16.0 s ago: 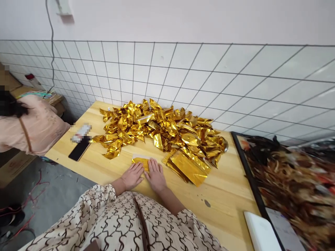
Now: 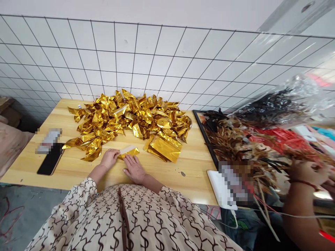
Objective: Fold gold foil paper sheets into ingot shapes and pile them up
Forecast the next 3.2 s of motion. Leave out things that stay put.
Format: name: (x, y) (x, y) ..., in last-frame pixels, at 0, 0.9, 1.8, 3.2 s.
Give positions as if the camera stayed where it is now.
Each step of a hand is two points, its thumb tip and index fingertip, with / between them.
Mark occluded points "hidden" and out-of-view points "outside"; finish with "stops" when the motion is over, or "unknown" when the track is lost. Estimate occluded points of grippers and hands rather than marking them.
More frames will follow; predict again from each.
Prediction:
left hand: (117, 155)/(121, 154) (115, 156)/(117, 155) (121, 158)/(122, 153) (129, 166)/(130, 157)
right hand: (122, 169)/(121, 158) (122, 170)/(120, 160) (136, 159)/(132, 153) (137, 154)/(133, 153)

